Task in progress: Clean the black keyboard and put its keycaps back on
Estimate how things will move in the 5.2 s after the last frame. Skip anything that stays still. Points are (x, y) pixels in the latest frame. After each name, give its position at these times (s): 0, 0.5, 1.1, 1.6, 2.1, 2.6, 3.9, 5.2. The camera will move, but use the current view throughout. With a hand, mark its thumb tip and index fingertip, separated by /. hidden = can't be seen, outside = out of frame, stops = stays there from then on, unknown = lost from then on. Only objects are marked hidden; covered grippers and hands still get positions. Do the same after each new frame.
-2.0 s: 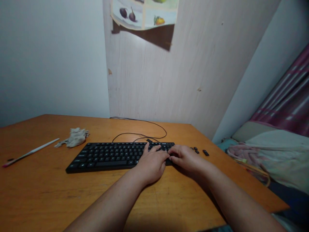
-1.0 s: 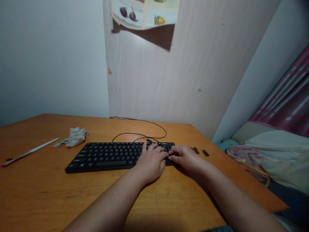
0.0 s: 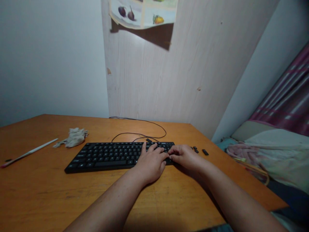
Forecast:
small black keycap: hidden hidden (191, 148) (191, 148) (190, 147) (190, 148) (172, 155) (171, 156)
left hand: (165, 162)/(170, 157) (165, 164)/(168, 156) (167, 169)/(169, 158) (167, 167)/(169, 153) (167, 165)/(167, 152) (166, 164)/(166, 153) (166, 165)/(166, 155) (167, 167)/(168, 157)
right hand: (172, 158)/(168, 158) (176, 153)/(172, 154) (198, 136)/(194, 134) (194, 147)/(193, 146) (193, 149)/(191, 148) (192, 150)/(191, 151) (173, 157)/(173, 159) (176, 162)/(171, 159)

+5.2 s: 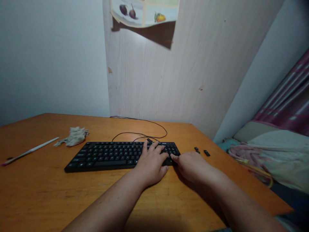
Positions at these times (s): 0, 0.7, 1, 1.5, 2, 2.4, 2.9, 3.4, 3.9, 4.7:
small black keycap: (196, 148) (196, 148) (196, 148) (196, 148) (194, 148) (192, 148) (176, 152) (175, 154) stops
right hand: (177, 163)/(172, 159) (180, 160)/(174, 161) (180, 160)/(173, 161) (201, 143)/(198, 142) (195, 149)/(196, 150) (192, 147)/(194, 145) (179, 155)/(179, 156) (177, 158)/(178, 159) (180, 158)/(179, 160) (181, 158)/(179, 160)

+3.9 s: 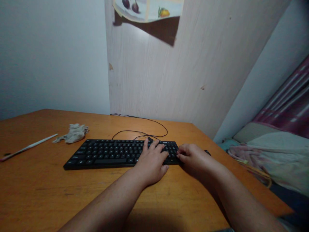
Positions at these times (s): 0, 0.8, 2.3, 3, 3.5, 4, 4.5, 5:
small black keycap: hidden hidden hidden hidden hidden (199, 152) (199, 152) (191, 153)
right hand: (181, 157)/(180, 159) (181, 158)/(180, 159) (183, 162)/(177, 163) (186, 160)/(180, 162) (186, 158)/(179, 160) (212, 133)/(208, 133) (205, 151)/(208, 155) unknown

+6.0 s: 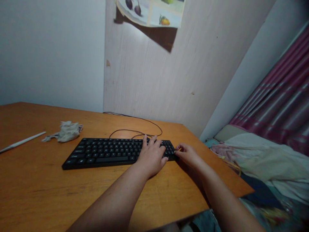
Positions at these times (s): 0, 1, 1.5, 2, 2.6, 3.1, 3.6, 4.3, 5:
long black keycap: (186, 151) (186, 151) (186, 151) (186, 151) (186, 151) (186, 151) (186, 151) (184, 146) (170, 155)
right hand: (175, 152)/(176, 152) (176, 151)/(179, 154) (176, 152)/(179, 154) (178, 149)/(182, 153) (177, 151)/(181, 154) (185, 144)/(189, 149) (188, 150)/(188, 149) (183, 149)/(182, 148) (172, 159)/(168, 156)

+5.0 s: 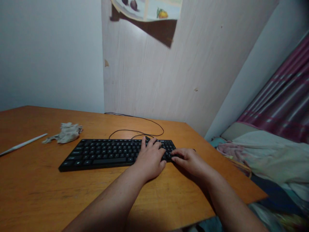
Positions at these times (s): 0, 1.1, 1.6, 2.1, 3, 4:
long black keycap: (194, 150) hidden hidden hidden (193, 149) (173, 150)
left hand: (166, 162)/(165, 154) (166, 164)/(169, 160) (166, 163)/(169, 160) (165, 164)/(169, 157) (169, 170)/(171, 159) (173, 151)/(174, 154)
right hand: (174, 159)/(170, 157) (175, 158)/(170, 157) (175, 158)/(170, 157) (181, 153)/(175, 150) (194, 151)/(192, 149) (175, 151)/(171, 147)

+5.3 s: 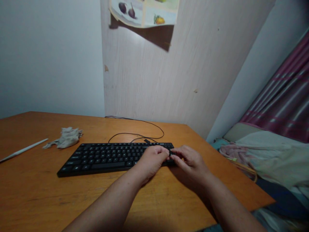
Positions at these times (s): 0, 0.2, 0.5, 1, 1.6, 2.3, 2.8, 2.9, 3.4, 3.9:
long black keycap: (170, 154) (170, 154) (177, 151) (177, 159) stops
left hand: (170, 155)/(170, 159) (170, 155)/(170, 158) (169, 155)/(170, 154) (163, 149)/(163, 146) (162, 149)/(164, 148) (163, 151)/(165, 149) (164, 151)/(166, 149) (164, 151)/(166, 148) (164, 152)/(166, 150) (166, 155)/(169, 155)
right hand: (174, 157)/(170, 155) (174, 157)/(170, 154) (179, 154)/(176, 152) (180, 161)/(177, 162) (178, 160)/(176, 161) (177, 159)/(178, 162) (177, 157)/(178, 160) (177, 157)/(178, 160) (180, 156)/(180, 158) (178, 160)/(177, 161)

